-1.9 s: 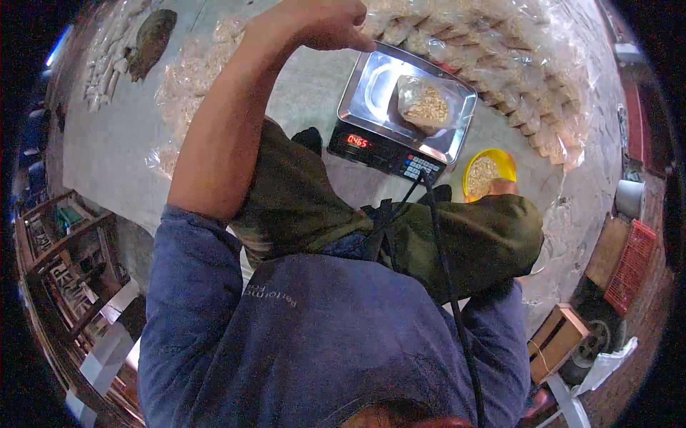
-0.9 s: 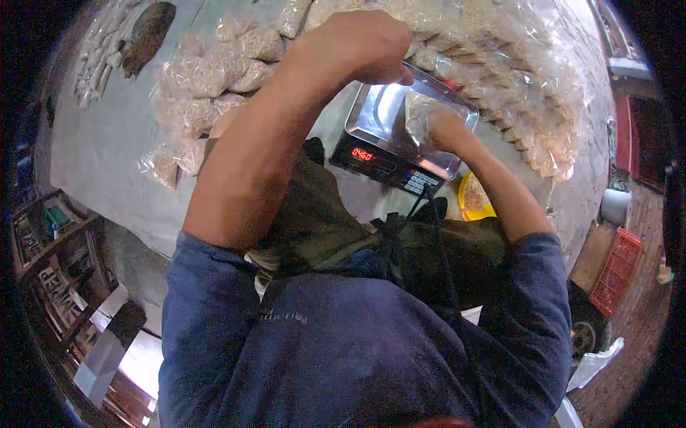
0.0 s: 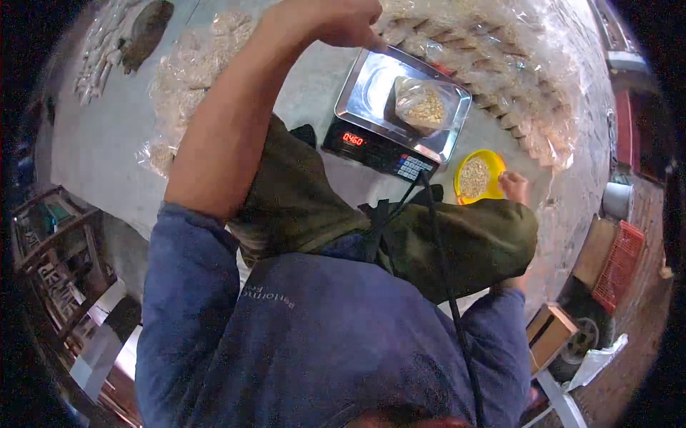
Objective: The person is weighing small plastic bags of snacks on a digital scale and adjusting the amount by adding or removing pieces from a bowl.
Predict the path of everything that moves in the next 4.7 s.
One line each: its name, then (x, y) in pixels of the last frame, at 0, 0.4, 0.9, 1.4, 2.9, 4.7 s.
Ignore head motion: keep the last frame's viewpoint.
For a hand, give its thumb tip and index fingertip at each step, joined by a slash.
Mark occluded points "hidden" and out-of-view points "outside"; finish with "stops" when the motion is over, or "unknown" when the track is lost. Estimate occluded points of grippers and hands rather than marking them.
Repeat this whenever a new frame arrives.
left hand: (381, 49)/(356, 28) (354, 35)/(341, 11) (314, 54)/(301, 41) (330, 65)/(313, 47) (340, 62)/(332, 44) (380, 77)/(375, 58)
right hand: (503, 173)/(501, 171) (483, 180)/(486, 175) (486, 180)/(486, 183) (498, 144)/(498, 141) (488, 185)/(490, 186) (460, 171)/(461, 170)

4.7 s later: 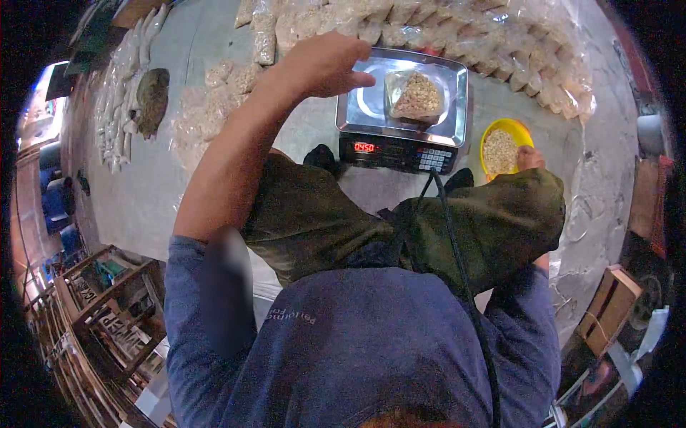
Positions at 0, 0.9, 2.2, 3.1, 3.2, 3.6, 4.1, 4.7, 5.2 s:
clear plastic bag of beige snacks: (415, 97) (376, 95) (221, 188) stops
clear plastic bag of beige snacks: hidden hidden outside (434, 68) (437, 71) (430, 80) stops
left hand: (367, 77)/(359, 60) (355, 74)/(359, 62) (208, 159)/(208, 166) (415, 68)/(402, 73) (413, 65)/(403, 71) (395, 69)/(390, 66) (410, 48)/(396, 50) (404, 19)/outside (337, 39)/(316, 29)
right hand: (520, 148)/(522, 147) (582, 155)/(586, 140) outside (450, 103)/(443, 98) (459, 101)/(448, 94) (466, 93)/(465, 90) (473, 97)/(470, 96) (476, 80)/(465, 64) (481, 56)/(477, 45)

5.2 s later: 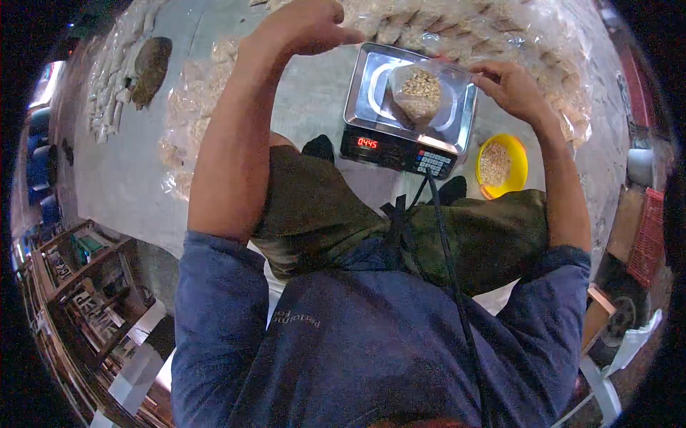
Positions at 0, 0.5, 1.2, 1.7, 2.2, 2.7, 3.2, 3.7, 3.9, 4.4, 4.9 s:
clear plastic bag of beige snacks: (417, 94) (417, 94) (417, 94) (417, 94) (417, 94) (417, 94) (425, 91) (386, 88) (261, 80) (222, 175) (207, 169)
clear plastic bag of beige snacks: outside outside outside outside outside outside outside outside outside outside (479, 5)
left hand: (358, 37)/(331, 23) (350, 36)/(322, 27) (347, 32)/(319, 21) (349, 36)/(323, 23) (355, 42)/(328, 32) (360, 49)/(334, 35) (413, 102)/(426, 65) (356, 63)/(358, 57) (234, 83)/(223, 85) (202, 177)/(198, 181) (160, 152)/(144, 156)
right hand: (477, 78)/(473, 67) (524, 135)/(525, 138) (504, 164)/(501, 162) (467, 65)/(466, 59) (437, 82)/(439, 81) (438, 73)/(435, 69) (482, 65)/(477, 55) (527, 124)/(527, 112) (526, 118)/(527, 106) (501, 6)/outside outside

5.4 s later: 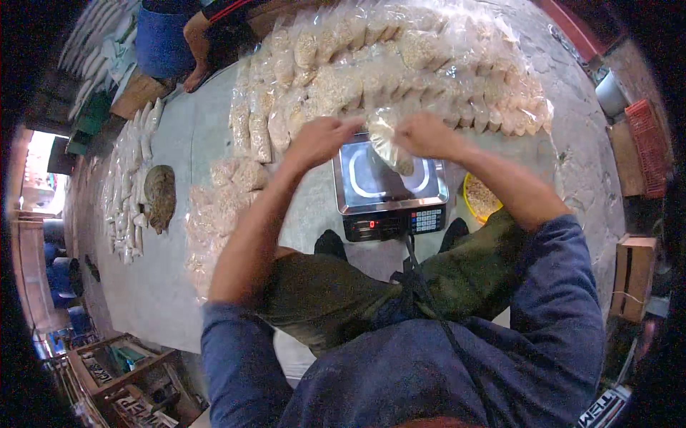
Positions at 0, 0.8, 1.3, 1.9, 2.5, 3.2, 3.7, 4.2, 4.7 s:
clear plastic bag of beige snacks: (391, 144) (380, 168) (387, 174) (383, 171) stops
left hand: (360, 121)/(341, 139) (361, 150)/(347, 155) (384, 148)/(361, 134) (375, 156)/(352, 144) (363, 171)/(346, 127) (327, 138)/(302, 127) (347, 139)/(319, 119) (334, 143)/(309, 124) (327, 142)/(306, 132)
right hand: (398, 138)/(405, 136) (415, 178)/(411, 177) (418, 173)/(410, 165) (421, 169)/(406, 159) (420, 164)/(408, 152) (422, 138)/(416, 131) (380, 163)/(382, 157) (386, 171)/(387, 166) (399, 153)/(391, 147)

